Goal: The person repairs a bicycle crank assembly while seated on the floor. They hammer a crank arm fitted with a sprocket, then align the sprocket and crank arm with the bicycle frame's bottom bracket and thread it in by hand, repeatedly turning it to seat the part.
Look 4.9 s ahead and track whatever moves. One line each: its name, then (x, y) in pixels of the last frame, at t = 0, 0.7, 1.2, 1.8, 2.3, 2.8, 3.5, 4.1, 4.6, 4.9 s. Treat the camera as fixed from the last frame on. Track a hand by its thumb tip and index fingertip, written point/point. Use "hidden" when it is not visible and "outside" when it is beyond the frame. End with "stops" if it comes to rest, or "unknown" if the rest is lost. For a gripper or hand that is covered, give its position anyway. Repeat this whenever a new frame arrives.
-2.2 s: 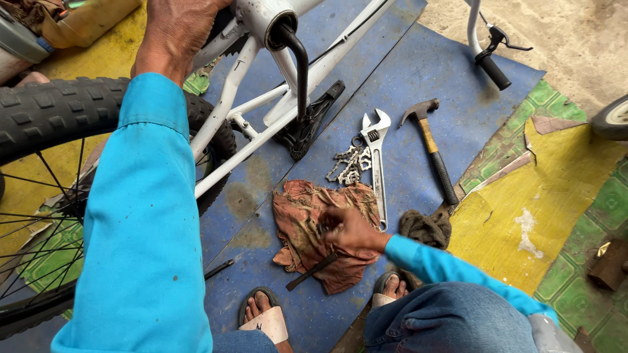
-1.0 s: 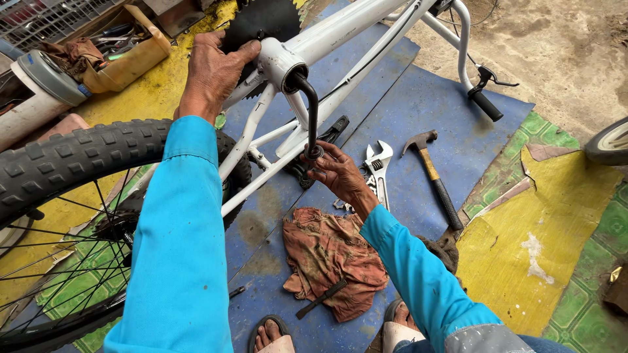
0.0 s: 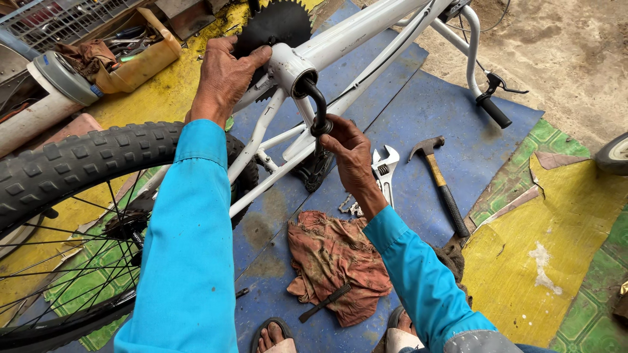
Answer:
dark metal bearing cone ring: (322, 127) (324, 117) (324, 107) (320, 95) (320, 92) (328, 90) (326, 90) stops
black crank with sprocket: (272, 37) (273, 37) (275, 37) (282, 37) (287, 36) (286, 36) (287, 35) (284, 36) stops
left hand: (269, 54)/(237, 38) (270, 54)/(242, 41) (272, 54)/(254, 43) (279, 52)/(267, 42) (283, 50)/(264, 36) (283, 51)/(260, 36) (283, 52)/(266, 39) (280, 53)/(272, 44) (278, 52)/(270, 46) (279, 51)/(266, 46)
right hand: (323, 141)/(326, 118) (315, 130)/(332, 107) (314, 122)/(335, 96) (311, 108)/(324, 76) (312, 104)/(324, 72) (312, 94)/(328, 83) (311, 95)/(330, 77) (308, 98)/(326, 72) stops

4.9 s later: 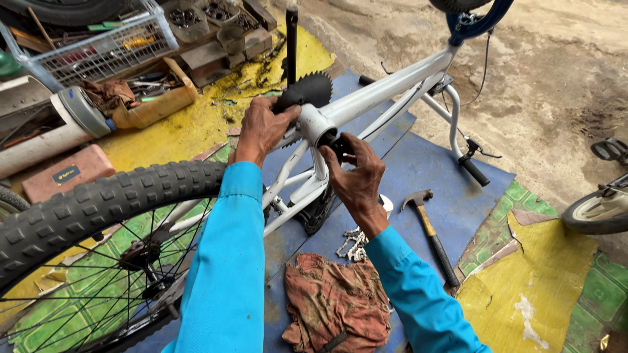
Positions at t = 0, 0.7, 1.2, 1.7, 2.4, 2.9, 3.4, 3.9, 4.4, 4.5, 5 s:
right hand: (324, 148)/(339, 133) (324, 150)/(338, 135) (326, 150)/(342, 136) (323, 152)/(338, 134) (334, 141)/(340, 142) (322, 156)/(345, 138) (321, 153)/(338, 140) (332, 142)/(332, 155) (320, 154)/(340, 139) (320, 152)/(339, 143) (324, 147)/(336, 148)

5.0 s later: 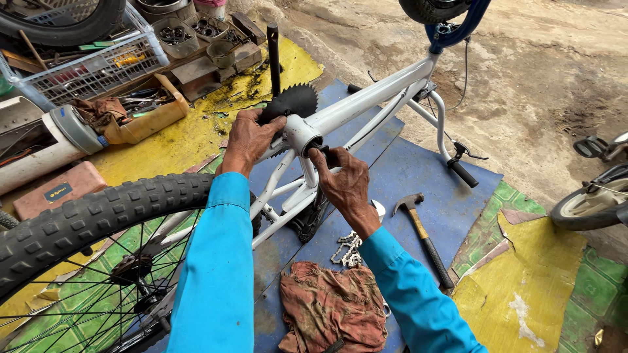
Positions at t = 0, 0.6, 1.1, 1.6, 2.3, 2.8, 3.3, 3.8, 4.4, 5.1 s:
left hand: (284, 121)/(276, 118) (283, 122)/(264, 114) (283, 122)/(275, 120) (283, 122)/(275, 120) (283, 122)/(270, 118) (283, 123)/(274, 120) (283, 122)/(271, 118) (284, 121)/(265, 115) (284, 120)/(264, 113) (286, 122)/(277, 117)
right hand: (312, 155)/(325, 156) (310, 158)/(324, 149) (315, 152)/(319, 162) (309, 159)/(329, 144) stops

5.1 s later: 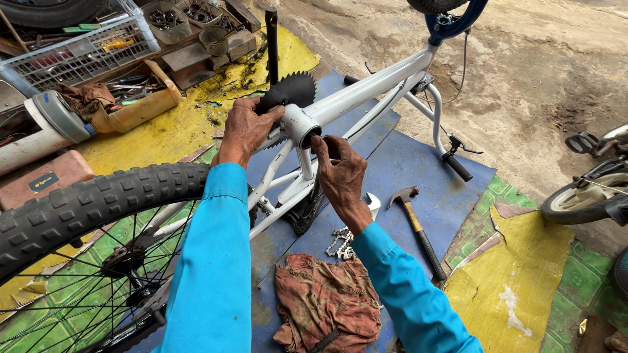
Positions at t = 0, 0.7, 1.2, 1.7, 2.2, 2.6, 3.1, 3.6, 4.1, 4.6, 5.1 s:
right hand: (315, 141)/(322, 137) (308, 154)/(322, 133) (309, 151)/(325, 134) (312, 148)/(327, 134) (313, 148)/(328, 134) (310, 153)/(323, 133) (311, 149)/(325, 138) (314, 146)/(327, 135) (315, 146)/(328, 137) (318, 142)/(327, 139) (319, 140)/(324, 140)

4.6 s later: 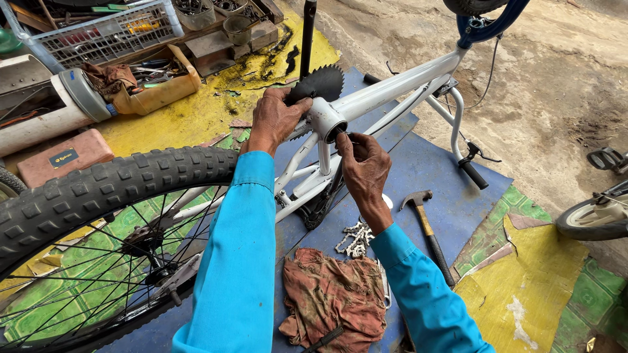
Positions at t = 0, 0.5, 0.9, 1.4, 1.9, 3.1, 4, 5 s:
right hand: (341, 138)/(350, 135) (343, 136)/(347, 136) (332, 147)/(355, 131) (339, 140)/(344, 145) (335, 144)/(349, 137) (335, 145)/(351, 136) (354, 135)/(342, 150) (331, 146)/(351, 131)

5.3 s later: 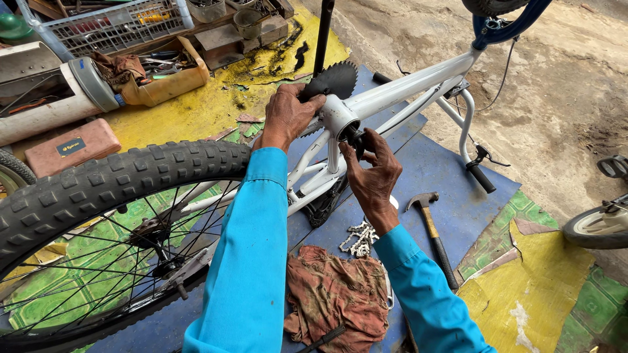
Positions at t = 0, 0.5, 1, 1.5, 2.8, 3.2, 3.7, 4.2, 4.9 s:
right hand: (343, 146)/(363, 129) (342, 147)/(363, 128) (344, 146)/(363, 129) (345, 143)/(361, 134) (345, 142)/(360, 137) (350, 137)/(354, 144) (350, 138)/(363, 135) (342, 145)/(362, 128) (344, 143)/(364, 129)

